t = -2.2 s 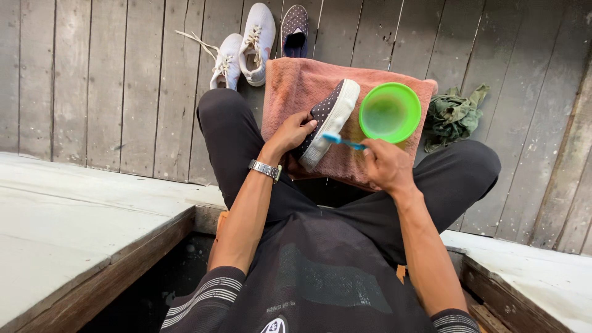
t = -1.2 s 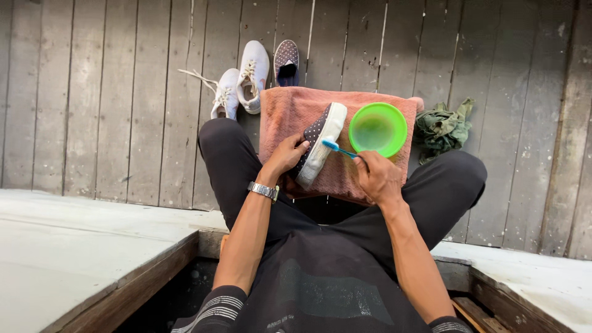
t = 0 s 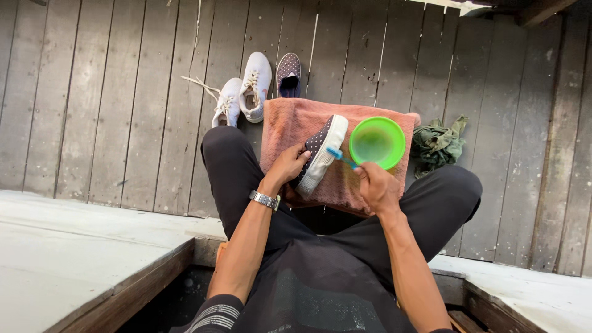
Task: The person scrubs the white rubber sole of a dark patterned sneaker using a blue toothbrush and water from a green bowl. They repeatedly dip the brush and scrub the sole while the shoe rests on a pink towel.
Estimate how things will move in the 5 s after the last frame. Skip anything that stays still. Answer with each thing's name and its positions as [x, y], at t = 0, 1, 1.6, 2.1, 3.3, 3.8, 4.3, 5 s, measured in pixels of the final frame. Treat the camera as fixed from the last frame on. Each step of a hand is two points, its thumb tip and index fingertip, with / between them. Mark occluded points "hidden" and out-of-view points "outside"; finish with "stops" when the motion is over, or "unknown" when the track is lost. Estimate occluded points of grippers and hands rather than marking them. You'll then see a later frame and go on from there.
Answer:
blue toothbrush: [348, 162] [342, 173] [334, 181] [326, 194] [317, 207] [322, 201] [318, 204] [330, 189]
right hand: [355, 169]/[361, 168] [350, 182]/[354, 181] [344, 188]/[347, 186] [335, 200]/[338, 199] [327, 212]/[330, 211] [329, 208]/[334, 206] [327, 210]/[331, 210] [337, 196]/[340, 197]

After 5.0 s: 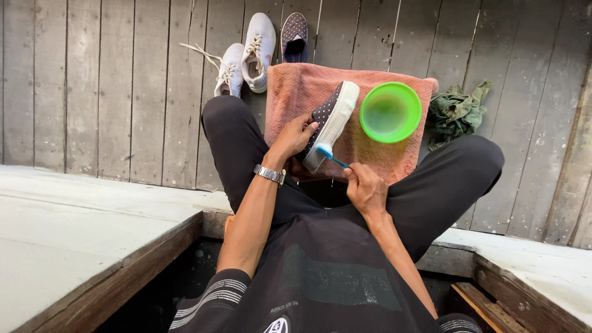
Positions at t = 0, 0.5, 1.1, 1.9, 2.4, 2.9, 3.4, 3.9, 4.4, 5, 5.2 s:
blue toothbrush: [339, 162] [339, 161] [346, 148] [361, 123] [363, 123] [353, 131] [360, 126] [371, 110] [368, 108] [368, 101] [372, 96]
right hand: [346, 169]/[349, 170] [347, 166]/[349, 168] [360, 151]/[362, 152] [373, 129]/[377, 130] [373, 126]/[377, 132] [364, 134]/[365, 139] [372, 134]/[374, 132] [381, 117]/[385, 121] [379, 116]/[382, 122] [378, 110]/[380, 116] [381, 106]/[384, 112]

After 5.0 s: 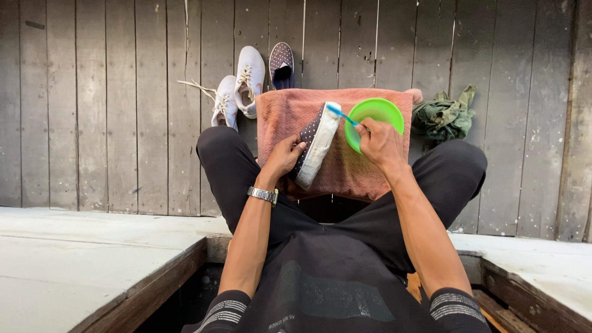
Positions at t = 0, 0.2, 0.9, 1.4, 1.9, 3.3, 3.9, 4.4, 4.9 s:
blue toothbrush: [349, 119] [353, 115] [351, 119] [349, 121] [347, 119] [352, 127] [346, 135] [348, 126] [340, 137]
right hand: [360, 127]/[363, 132] [362, 123]/[366, 128] [361, 123]/[364, 133] [356, 126]/[363, 136] [356, 127]/[360, 133] [361, 135]/[366, 143] [353, 140]/[357, 148] [355, 131]/[359, 141] [345, 144]/[352, 151]

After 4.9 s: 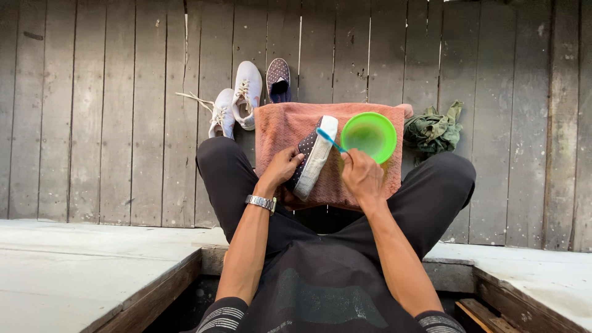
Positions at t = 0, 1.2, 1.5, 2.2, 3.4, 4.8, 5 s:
blue toothbrush: [338, 147] [341, 154] [340, 158] [332, 163] [332, 171] [326, 180] [324, 187]
right hand: [342, 154]/[349, 161] [347, 161]/[353, 167] [346, 164]/[352, 168] [338, 169]/[343, 174] [338, 177]/[343, 181] [333, 185]/[338, 188] [331, 193]/[336, 195]

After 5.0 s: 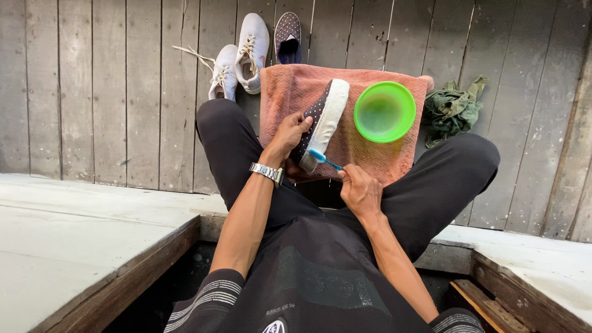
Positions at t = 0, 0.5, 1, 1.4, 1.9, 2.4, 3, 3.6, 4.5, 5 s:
dark polka-dot sneaker with white sole: [321, 125] [314, 107] stops
blue toothbrush: [332, 165] [334, 146] [335, 151] [338, 146] [334, 156] [332, 156] [333, 158] [334, 159] [339, 156] [333, 158]
left hand: [309, 117]/[308, 126] [301, 107]/[300, 118] [300, 107]/[299, 117] [300, 107]/[301, 116] [302, 106]/[302, 115] [301, 106]/[302, 115] [300, 105]/[300, 114] [301, 107]/[302, 114] [300, 110]/[305, 115] [303, 112]/[307, 121]
right hand: [339, 172]/[344, 174] [341, 153]/[344, 158] [342, 158]/[344, 163] [344, 155]/[344, 157] [339, 163]/[342, 162] [339, 162]/[338, 167] [341, 165]/[342, 173] [340, 165]/[341, 172] [348, 162]/[347, 168] [342, 162]/[343, 168]

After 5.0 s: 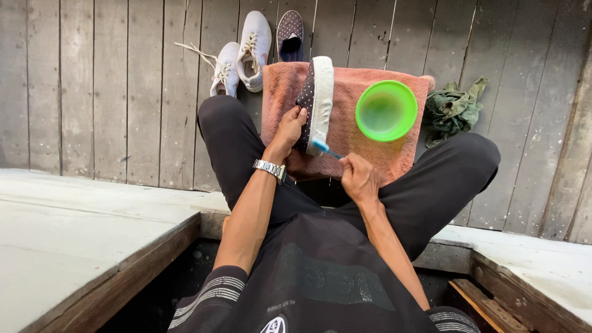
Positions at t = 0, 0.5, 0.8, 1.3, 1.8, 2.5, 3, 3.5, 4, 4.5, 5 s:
dark polka-dot sneaker with white sole: [316, 105] [316, 104] [316, 104] [314, 105] [320, 112] stops

